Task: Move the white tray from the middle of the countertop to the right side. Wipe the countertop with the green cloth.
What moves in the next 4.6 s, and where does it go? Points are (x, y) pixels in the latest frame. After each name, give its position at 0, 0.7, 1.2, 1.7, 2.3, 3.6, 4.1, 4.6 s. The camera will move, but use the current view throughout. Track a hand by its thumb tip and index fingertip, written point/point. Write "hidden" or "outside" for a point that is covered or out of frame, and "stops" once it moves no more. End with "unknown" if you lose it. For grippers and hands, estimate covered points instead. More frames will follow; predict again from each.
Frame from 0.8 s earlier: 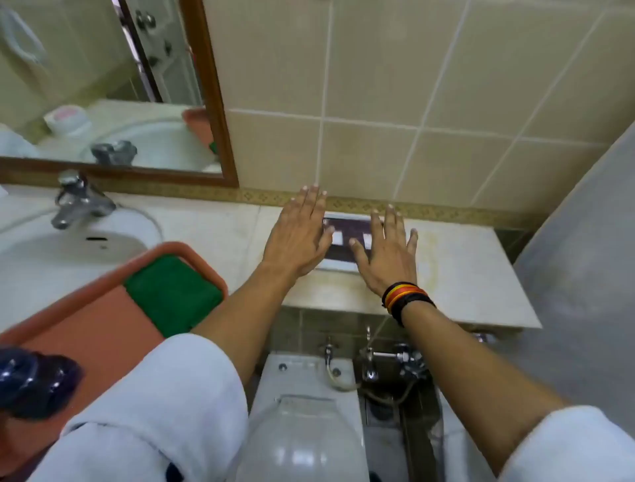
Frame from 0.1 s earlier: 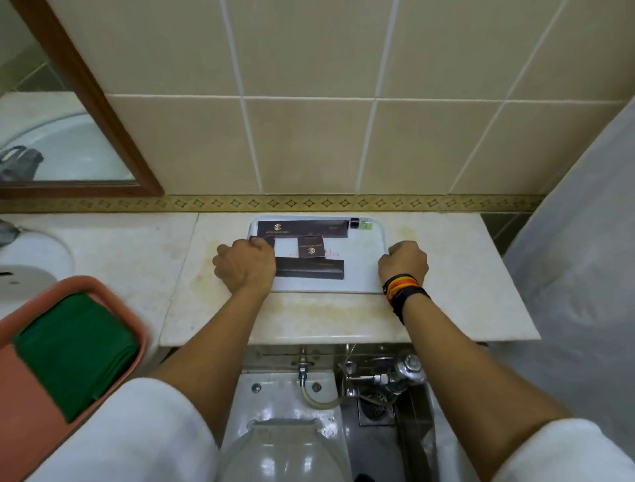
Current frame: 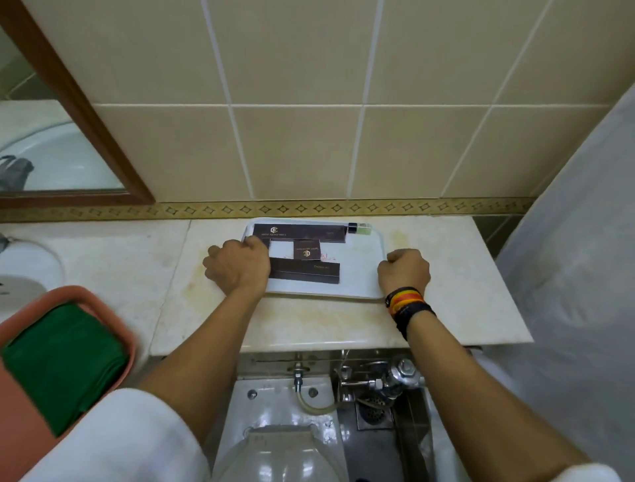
white tray with toiletries: (314, 259) (487, 287) (468, 275) stops
green cloth: (65, 363) (65, 363) (65, 363) (65, 363) (58, 367) (375, 314) (370, 246) (313, 249)
left hand: (244, 237)/(235, 253) (458, 222)/(447, 213) (414, 229)/(411, 194) (197, 236)/(178, 193) (53, 334)/(48, 326) (282, 286)/(279, 262) (282, 287)/(282, 263) (297, 269)/(290, 241)
right hand: (393, 267)/(391, 265) (492, 345)/(504, 350) (474, 283)/(515, 257) (268, 247)/(296, 203) (71, 350)/(81, 338) (368, 317)/(387, 292) (354, 237)/(372, 219) (356, 240)/(366, 230)

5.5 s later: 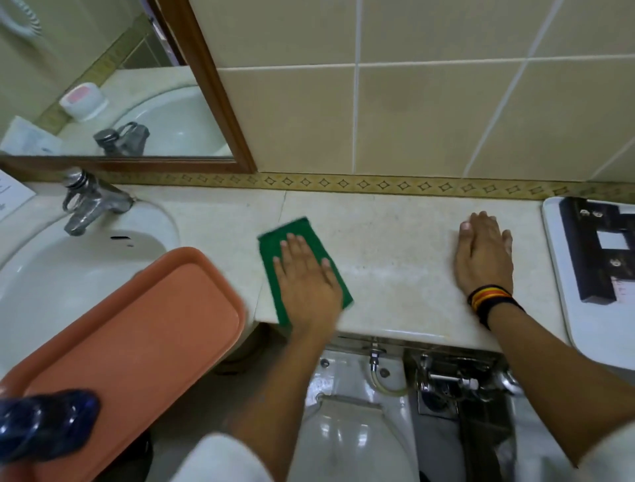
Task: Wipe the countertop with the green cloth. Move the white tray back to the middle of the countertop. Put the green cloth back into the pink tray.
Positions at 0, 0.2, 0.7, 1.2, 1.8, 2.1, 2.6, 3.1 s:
white tray with toiletries: (603, 278) (603, 278) (603, 278) outside (580, 283) (445, 248) (409, 244) (409, 244)
green cloth: (302, 271) (316, 274) (286, 229) (292, 228) stops
left hand: (320, 261)/(293, 243) (335, 264)/(310, 243) (316, 215)/(300, 194) (521, 215)/(510, 199) (489, 207)/(468, 223) (355, 218)/(346, 231) (267, 200)/(259, 196) (286, 205)/(270, 199)
right hand: (469, 224)/(477, 217) (471, 226)/(477, 218) (467, 236)/(470, 226) outside outside (536, 265)/(532, 252) (396, 220)/(401, 214) (294, 238)/(304, 222)

